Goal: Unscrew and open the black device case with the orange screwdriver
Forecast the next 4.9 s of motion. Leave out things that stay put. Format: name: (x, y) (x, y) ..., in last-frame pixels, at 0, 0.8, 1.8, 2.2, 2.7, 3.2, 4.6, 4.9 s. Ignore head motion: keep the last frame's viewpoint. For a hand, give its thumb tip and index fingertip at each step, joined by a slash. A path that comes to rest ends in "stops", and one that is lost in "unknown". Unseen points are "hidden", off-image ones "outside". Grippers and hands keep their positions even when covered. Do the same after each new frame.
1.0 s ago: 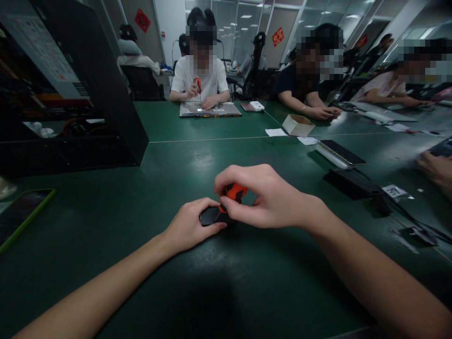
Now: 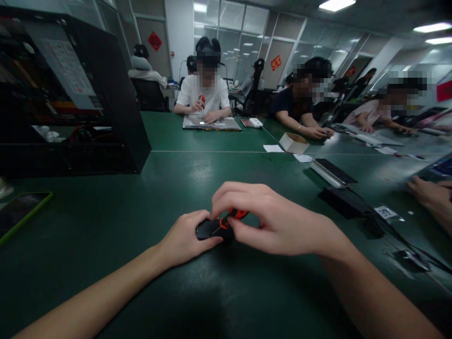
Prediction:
orange and black screwdriver: (232, 218) (229, 207) (274, 200) (267, 203) (267, 202) (268, 221) (242, 230) (243, 230)
right hand: (234, 224)/(213, 228) (224, 214)/(204, 186) (269, 208)/(263, 210) (264, 210)/(258, 212) (260, 212)/(258, 211) (253, 230)/(259, 232) (238, 238)/(232, 230) (237, 237)/(231, 230)

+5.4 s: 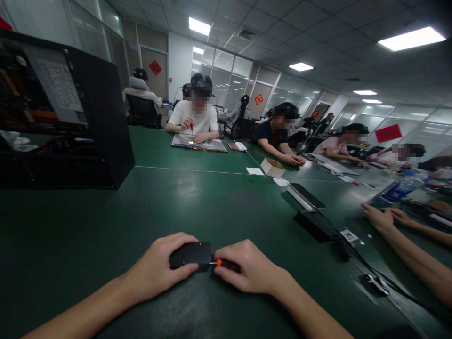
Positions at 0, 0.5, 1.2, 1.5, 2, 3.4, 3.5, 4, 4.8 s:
orange and black screwdriver: (225, 264) (224, 264) (207, 261) (205, 267) (207, 267) (185, 280) stops
black device case with green circuit board: (191, 256) (191, 255) (190, 243) (189, 243) (189, 243) (187, 255) (186, 260) (211, 243) (348, 265)
left hand: (194, 266)/(201, 247) (195, 264)/(201, 246) (192, 253)/(194, 232) (190, 251)/(194, 227) (191, 250)/(196, 229) (173, 224)/(173, 228) (174, 224)/(172, 230) (174, 223)/(171, 228) (183, 226)/(181, 221)
right hand: (216, 273)/(214, 268) (214, 274)/(212, 266) (211, 270)/(208, 264) (210, 277)/(197, 263) (209, 274)/(195, 262) (192, 273)/(192, 239) (189, 285)/(191, 248) (215, 260)/(216, 234) (342, 270)/(356, 265)

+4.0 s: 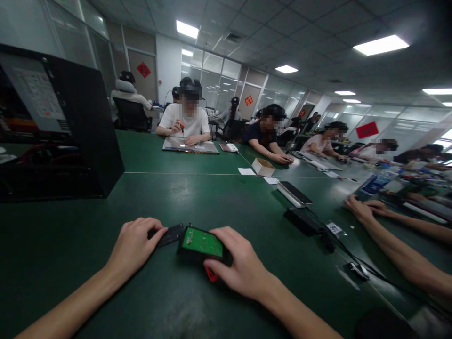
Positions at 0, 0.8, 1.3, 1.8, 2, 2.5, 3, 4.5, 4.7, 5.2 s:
black device case with green circuit board: (203, 245) (333, 254) (326, 258) stops
flat black case lid: (170, 235) (175, 233) (195, 254) (206, 263) (206, 266) (323, 242) (327, 245) (330, 250) stops
left hand: (166, 228)/(164, 233) (176, 230)/(173, 225) (189, 252)/(193, 245) (189, 260)/(201, 265) (190, 266)/(204, 269) (190, 264)/(203, 262) (190, 265)/(202, 266) (189, 266)/(202, 269) stops
right hand: (208, 261)/(208, 236) (327, 259)/(340, 254) (218, 243)/(209, 236) (203, 266)/(194, 254) (198, 276)/(193, 247) (318, 246)/(320, 236) (330, 251)/(331, 243) (332, 219)/(315, 231) (322, 221)/(319, 233) (305, 225)/(315, 239)

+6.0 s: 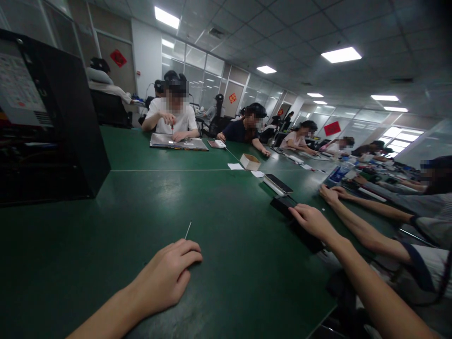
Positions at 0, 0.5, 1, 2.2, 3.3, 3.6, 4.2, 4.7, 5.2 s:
orange and black screwdriver: (187, 234) (174, 226) (171, 269) (249, 216) (226, 244) (222, 252) (223, 252) (226, 245) (228, 232)
black device case with tab: (285, 206) (247, 202) (197, 260) (194, 252) (199, 244) (198, 244) (200, 243) (201, 231) (197, 231)
left hand: (184, 268)/(205, 264) (176, 245)/(193, 246) (178, 256)/(196, 249) (197, 256)/(200, 242) (194, 248)/(184, 219) (201, 263)/(190, 223) (204, 266)/(192, 219) (207, 252)/(198, 226) (211, 251)/(205, 235)
right hand: (289, 209)/(294, 218) (250, 210)/(251, 204) (189, 286)/(182, 286) (260, 207)/(253, 201) (208, 251)/(215, 249) (201, 257)/(212, 258) (203, 265)/(207, 253) (204, 256)/(198, 235) (216, 233)/(213, 224)

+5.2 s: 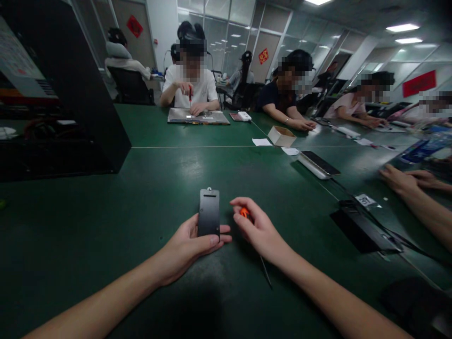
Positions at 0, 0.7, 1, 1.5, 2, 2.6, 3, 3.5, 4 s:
orange and black screwdriver: (246, 217) (257, 161) (227, 199) (225, 195) (233, 181) (237, 184) (237, 183) (237, 211) (229, 221)
black device case with tab: (209, 214) (199, 205) (195, 204) (194, 204) (197, 209) (202, 212) (201, 212) (197, 209) (188, 206)
left hand: (224, 238)/(219, 217) (212, 221)/(208, 212) (209, 220)/(205, 210) (210, 220)/(204, 209) (216, 233)/(206, 216) (216, 239)/(213, 219) (216, 239)/(212, 220) (214, 233)/(211, 218) (208, 221)/(202, 212)
right hand: (231, 217)/(229, 206) (253, 165)/(240, 146) (225, 203)/(205, 203) (223, 199)/(204, 195) (227, 169)/(230, 164) (233, 165)/(235, 167) (234, 164)/(237, 166) (222, 208)/(231, 212) (227, 233)/(208, 226)

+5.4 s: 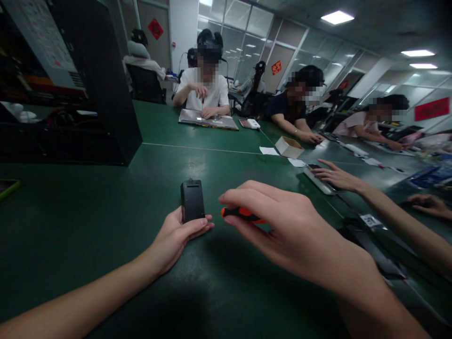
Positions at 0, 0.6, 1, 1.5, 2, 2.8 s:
right hand: (235, 220)/(222, 214) (233, 211)/(221, 203) (232, 212)/(220, 206) (229, 217)/(215, 210) (225, 210)/(230, 202) (233, 212)/(217, 194)

